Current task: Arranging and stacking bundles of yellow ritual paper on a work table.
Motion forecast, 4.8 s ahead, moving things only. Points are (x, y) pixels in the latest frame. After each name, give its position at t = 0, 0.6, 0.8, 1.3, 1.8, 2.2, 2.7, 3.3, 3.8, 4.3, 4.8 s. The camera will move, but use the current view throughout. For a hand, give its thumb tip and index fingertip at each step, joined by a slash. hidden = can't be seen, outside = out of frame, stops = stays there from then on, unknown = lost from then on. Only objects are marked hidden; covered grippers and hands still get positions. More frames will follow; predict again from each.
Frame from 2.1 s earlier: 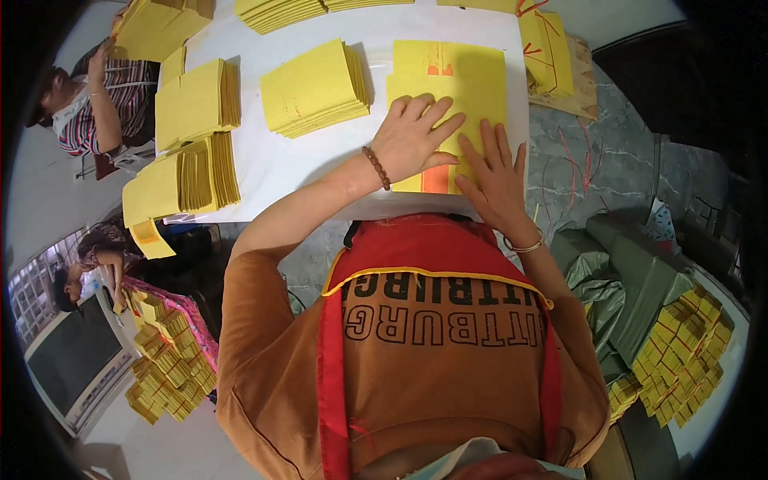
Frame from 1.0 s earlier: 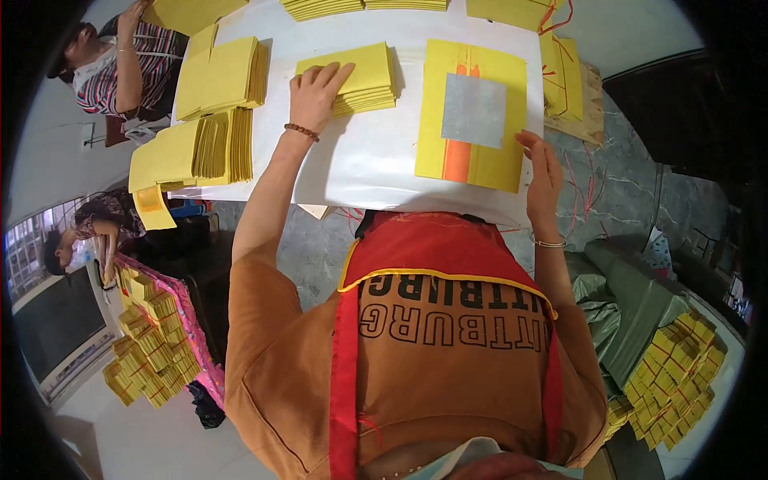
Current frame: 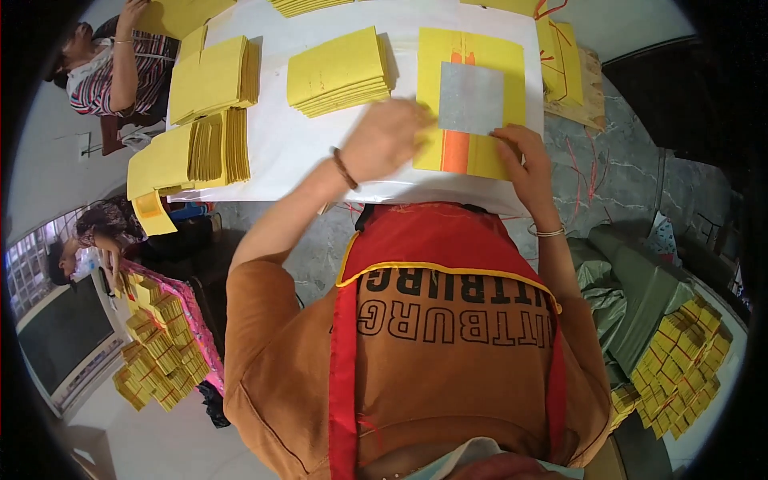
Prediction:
left hand: (421, 148)/(437, 121) (438, 162)/(442, 150) (436, 149)/(435, 145) (431, 133)/(430, 134) (433, 140)/(442, 136) (433, 178)/(452, 150) (433, 144)/(444, 141) (432, 173)/(453, 154) (436, 147)/(450, 119) (406, 120)/(443, 104) (425, 129)/(423, 126)
right hand: (502, 145)/(499, 133) (511, 137)/(503, 128) (527, 131)/(505, 125) (514, 151)/(506, 125) (498, 156)/(500, 127) (500, 153)/(501, 127) (507, 158)/(505, 127) (507, 156)/(504, 126) (509, 145)/(503, 129) (506, 138)/(514, 107) (498, 142)/(496, 137)

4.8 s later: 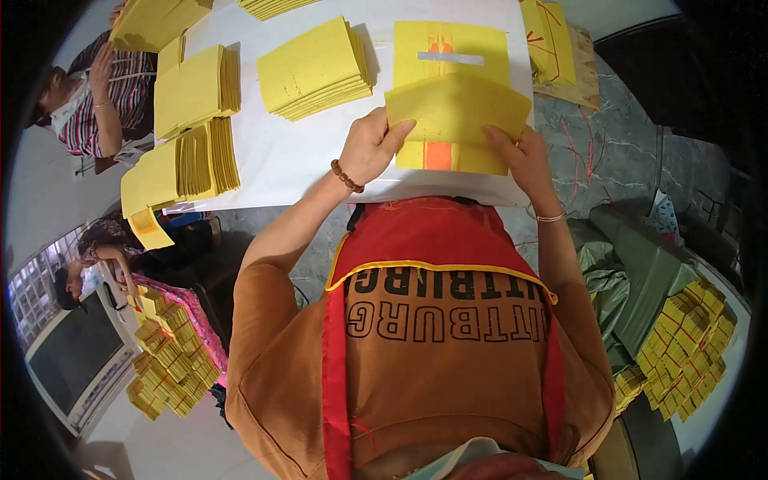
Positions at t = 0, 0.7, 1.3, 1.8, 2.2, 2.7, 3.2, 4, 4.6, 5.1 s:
yellow ritual paper with silver foil: (456, 106) (452, 96) (451, 96) (450, 97) (449, 97) (451, 101) (448, 100) (312, 69) stops
left hand: (409, 126)/(407, 123) (408, 104)/(398, 94) (406, 104)/(391, 72) (467, 163)/(476, 110) (455, 151)/(466, 107) (455, 153)/(466, 111) (450, 129)/(473, 101) (318, 86)/(331, 57) (334, 94)/(327, 56) (333, 95)/(328, 55)
right hand: (486, 134)/(485, 128) (483, 114)/(492, 90) (484, 110)/(493, 89) (485, 107)/(493, 87) (448, 169)/(458, 130) (453, 167)/(460, 129) (510, 173)/(495, 149) (690, 355)/(682, 361) outside outside

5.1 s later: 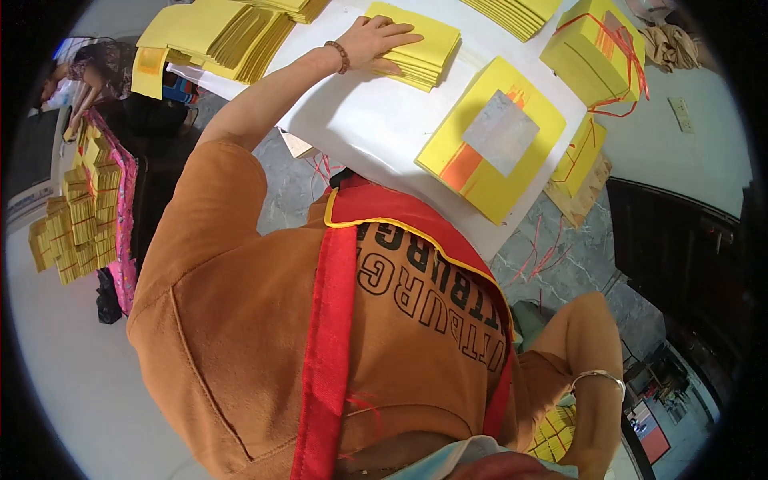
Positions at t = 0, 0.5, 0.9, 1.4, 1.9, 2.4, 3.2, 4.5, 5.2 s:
left hand: (396, 69)/(421, 38) (397, 65)/(419, 36) (396, 61)/(412, 38) (396, 51)/(411, 33) (399, 65)/(424, 66) (392, 57)/(418, 58) (386, 70)/(407, 71) (444, 157)/(447, 152) (447, 142)/(443, 144)
right hand: outside outside (585, 238)/(598, 199) (533, 178)/(536, 166) (532, 180)/(533, 167) (532, 180)/(532, 166) (530, 175)/(532, 162) (529, 186)/(509, 175) (534, 189)/(513, 172)

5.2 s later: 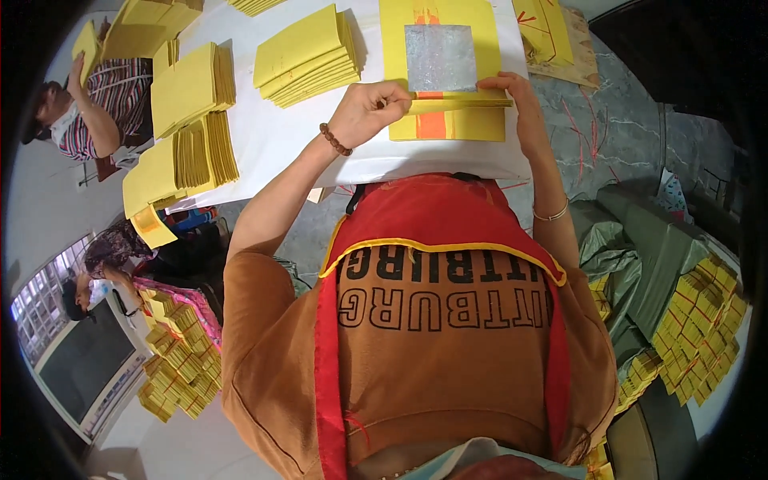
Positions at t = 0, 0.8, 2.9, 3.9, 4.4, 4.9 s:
yellow ritual paper with silver foil: (440, 59) (443, 79) (441, 65) (286, 35) (313, 49) (316, 48)
left hand: (404, 106)/(404, 109) (383, 108)/(416, 98) (459, 125)/(467, 86) (296, 50)/(294, 20) (291, 62)/(268, 59) (292, 61)/(301, 63)
right hand: (511, 84)/(484, 83) (489, 114)/(483, 95) (459, 132)/(472, 90) (392, 21)/(387, 9) (334, 38)/(349, 26) (351, 39)/(360, 37)

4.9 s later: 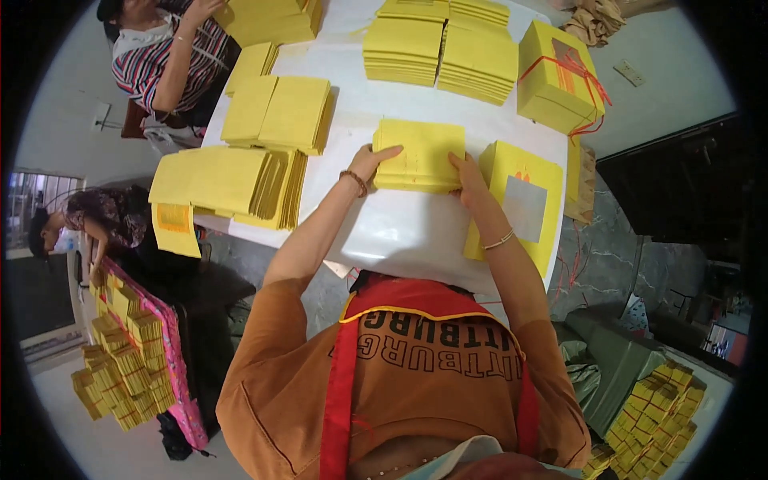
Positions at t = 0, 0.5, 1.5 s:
stack of folded yellow papers: (419, 156) (407, 138) (400, 122)
left hand: (401, 150)/(397, 152) (382, 149)/(358, 110) (343, 144)/(312, 96)
right hand: (448, 152)/(449, 151) (438, 152)/(453, 124) (427, 158)/(420, 145)

